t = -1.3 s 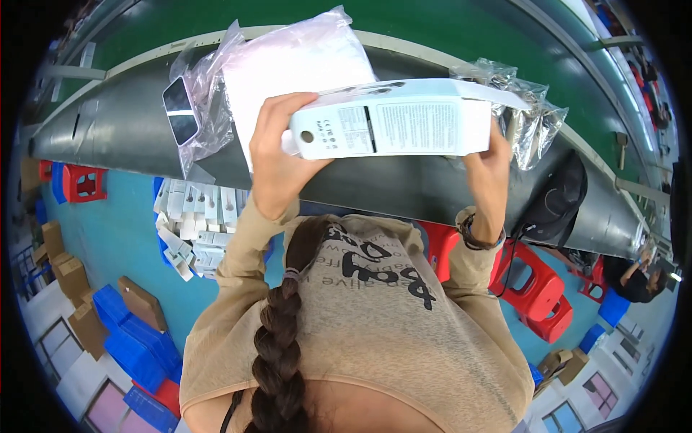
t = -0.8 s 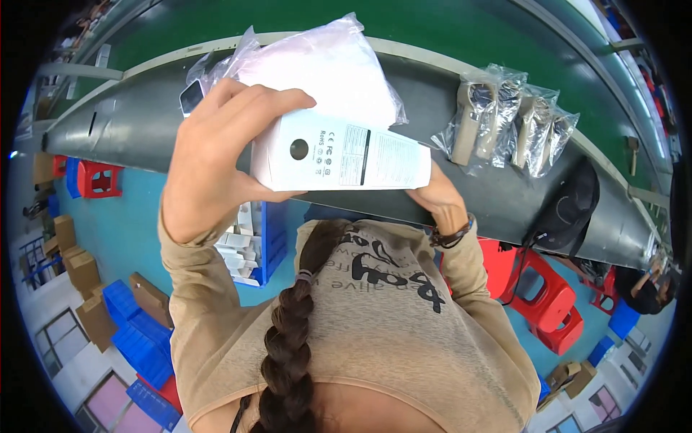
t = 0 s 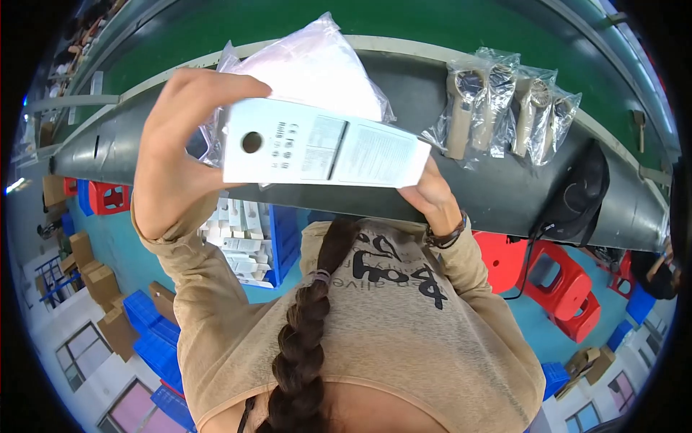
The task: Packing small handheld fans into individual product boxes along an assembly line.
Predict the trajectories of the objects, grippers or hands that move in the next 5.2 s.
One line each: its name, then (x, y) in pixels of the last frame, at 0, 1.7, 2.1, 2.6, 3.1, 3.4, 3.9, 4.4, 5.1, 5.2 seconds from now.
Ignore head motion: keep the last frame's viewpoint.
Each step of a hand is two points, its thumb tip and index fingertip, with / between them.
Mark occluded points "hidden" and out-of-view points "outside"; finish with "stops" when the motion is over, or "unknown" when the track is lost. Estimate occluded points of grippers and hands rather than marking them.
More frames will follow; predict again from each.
light blue fan box: (324, 146) (313, 166) (362, 197) (365, 216) (377, 224) (375, 230) (391, 198) (399, 207) (410, 149) (404, 151)
bagged beige handheld fan: hidden (485, 177) (510, 155) (466, 177) (447, 182) (435, 192) (422, 171) (433, 209) (411, 152) (394, 156)
left hand: (261, 157)/(258, 92) (284, 229)/(292, 178) (314, 261)/(329, 217) (315, 268)/(333, 222) (331, 266)/(348, 214) (331, 268)/(356, 221) (352, 259)/(360, 203) (369, 254)/(368, 197) (389, 181)/(381, 130) (390, 180)/(371, 125)
right hand: (402, 159)/(381, 132) (577, 217)/(549, 147) (563, 194)/(575, 171) (497, 201)/(487, 131) (464, 211)/(447, 147) (466, 223)/(435, 175) (451, 210)/(429, 178) (431, 221)/(437, 185) (426, 150)/(445, 130) (409, 156)/(420, 140)

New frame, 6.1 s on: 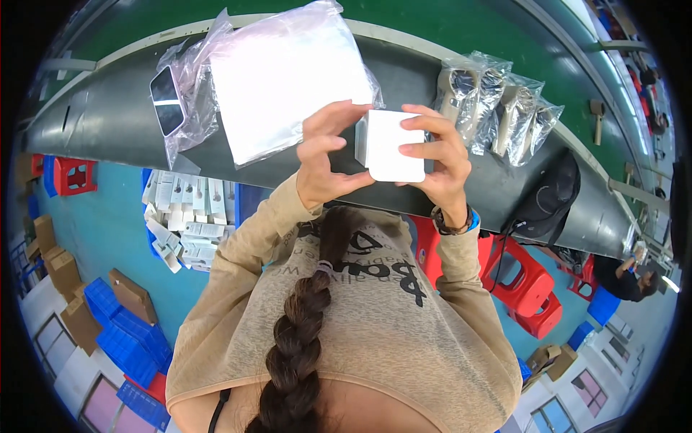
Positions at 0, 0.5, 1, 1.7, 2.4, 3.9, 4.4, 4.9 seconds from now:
light blue fan box: (391, 145) (393, 139) (393, 143) (396, 140) (394, 146) outside outside outside
beige handheld fan: (598, 119) (598, 119) (598, 119) (598, 119) (598, 119) (598, 119) (589, 70) (588, 80)
clear plastic bag: hidden hidden hidden hidden hidden (312, 59) (312, 59) (291, 65)
left hand: (379, 175)/(368, 132) (383, 171)/(389, 136) (378, 172)/(391, 134) (379, 168)/(391, 131) (383, 178)/(392, 142) (347, 117)/(349, 107) (326, 108)/(331, 95) (339, 112)/(340, 105)
right hand: (390, 174)/(404, 143) (394, 171)/(400, 141) (399, 180)/(402, 140) (394, 170)/(401, 138) (389, 186)/(389, 162) outside (564, 59)/(586, 65) (580, 68)/(594, 72)

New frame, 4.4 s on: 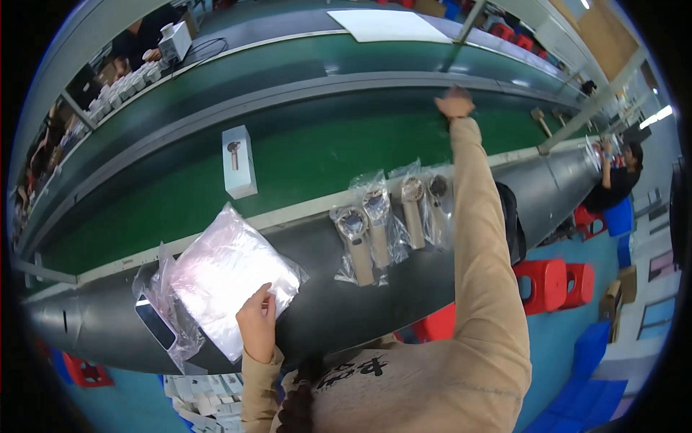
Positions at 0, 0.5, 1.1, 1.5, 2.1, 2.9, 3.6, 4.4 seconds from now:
beige handheld fan: (456, 95) (462, 104) (323, 280) (312, 295) (301, 289) (338, 261) (338, 261) (341, 268)
clear plastic bag: (232, 276) (229, 284) (234, 292) (233, 306) (300, 295) (332, 267) (332, 267) (339, 267)
light blue fan box: hidden hidden hidden hidden hidden hidden (205, 390) (294, 314)
left hand: (272, 296)/(270, 285) (283, 295)/(281, 288) (268, 281)/(269, 275) (282, 291)/(283, 284) (262, 266)/(260, 262) (242, 380)/(244, 379) (210, 395)/(207, 397) (305, 333)/(284, 325)
right hand: (436, 99)/(455, 86) (451, 97)/(464, 86) (343, 277)/(353, 261) (314, 305)/(338, 275) (313, 288)/(305, 276) (326, 213)/(328, 196) (327, 208)/(333, 187) (340, 260)/(331, 232)

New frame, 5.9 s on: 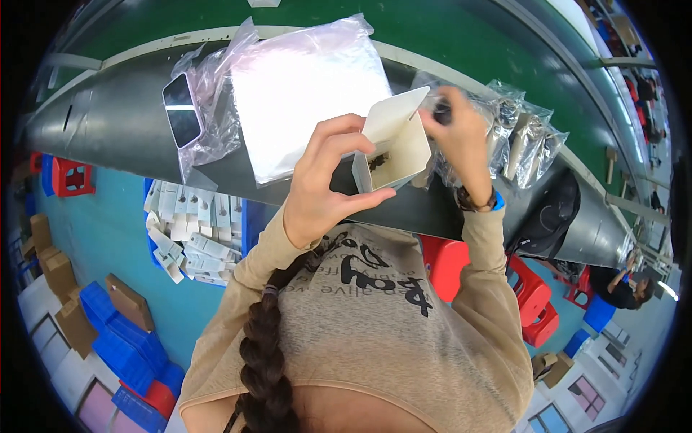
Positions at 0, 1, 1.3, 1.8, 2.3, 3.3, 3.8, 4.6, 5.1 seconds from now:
beige handheld fan: (435, 124) (429, 147) (428, 139) (421, 144) (426, 146) (416, 160) hidden hidden hidden
clear plastic bag: (432, 121) (448, 144) (446, 137) (436, 144) (426, 144) hidden hidden hidden hidden
light blue fan box: (391, 152) (391, 155) (393, 157) (411, 147) (422, 148) (414, 161) (415, 153) stops
left hand: (385, 192)/(370, 146) (399, 182)/(390, 141) (401, 184)/(393, 143) (410, 186)/(394, 132) (407, 180)/(402, 137) (409, 176)/(403, 149) (409, 178)/(414, 138) (402, 168)/(414, 130) (405, 163)/(413, 138)
right hand: (427, 109)/(447, 88) (397, 174)/(453, 144) (403, 172)/(450, 135) (412, 192)/(436, 153) (430, 161)/(469, 126) (411, 178)/(424, 155) (412, 192)/(426, 154) (411, 168)/(418, 140) (414, 161)/(419, 149)

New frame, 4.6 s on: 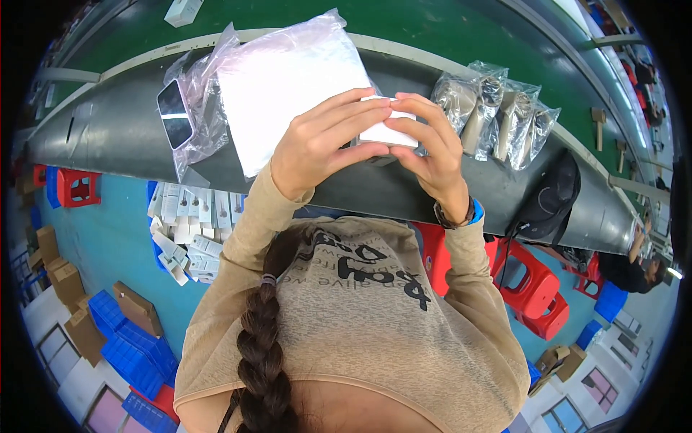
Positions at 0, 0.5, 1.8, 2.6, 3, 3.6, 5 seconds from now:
light blue fan box: (387, 126) (385, 125) (402, 20) outside stops
light blue fan box: hidden hidden hidden hidden (186, 237) (147, 192) (394, 155)
bagged beige handheld fan: (452, 105) (452, 105) (452, 105) (452, 105) (452, 105) (454, 129) (435, 84)
left hand: (378, 148)/(385, 108) (380, 142)/(386, 116) (280, 152)/(283, 142) (222, 213)/(226, 218) (190, 232)/(187, 233) (159, 227)/(98, 220) (398, 170)/(388, 98)
right hand: (387, 148)/(391, 119) (390, 140)/(392, 127) (406, 21)/(428, 4) (490, 28)/(491, 13) (505, 78)/(501, 67) (438, 93)/(463, 87) (425, 130)/(452, 53)

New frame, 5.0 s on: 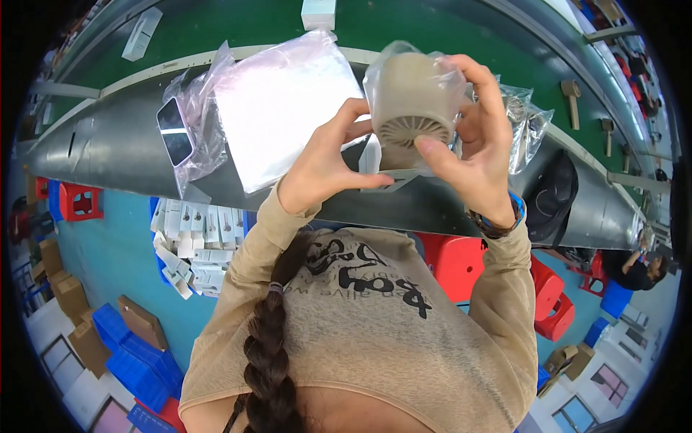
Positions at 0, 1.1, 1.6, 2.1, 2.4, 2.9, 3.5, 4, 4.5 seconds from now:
light blue fan box: (387, 168) (367, 150) (378, 139) (371, 140) (377, 132) (397, 158) (370, 155) (280, 138) (310, 133)
bagged beige handheld fan: (414, 103) (409, 118) (384, 132) (368, 136) (385, 130) (425, 122) (458, 116) (459, 125) (405, 145)
left hand: (391, 183)/(379, 112) (383, 162)/(373, 96) (373, 171)/(360, 100) (357, 179)/(342, 115) (380, 180)/(359, 102) (378, 204)/(389, 122) (350, 204)/(361, 122) (268, 185)/(263, 108) (304, 163)/(294, 110)
right hand: (414, 144)/(437, 66) (424, 150)/(435, 83) (401, 179)/(399, 135) (375, 181)/(378, 149) (393, 161)/(404, 112) (427, 183)/(418, 132) (458, 138)/(458, 96) (501, 141)/(484, 112) (425, 115)/(424, 108)

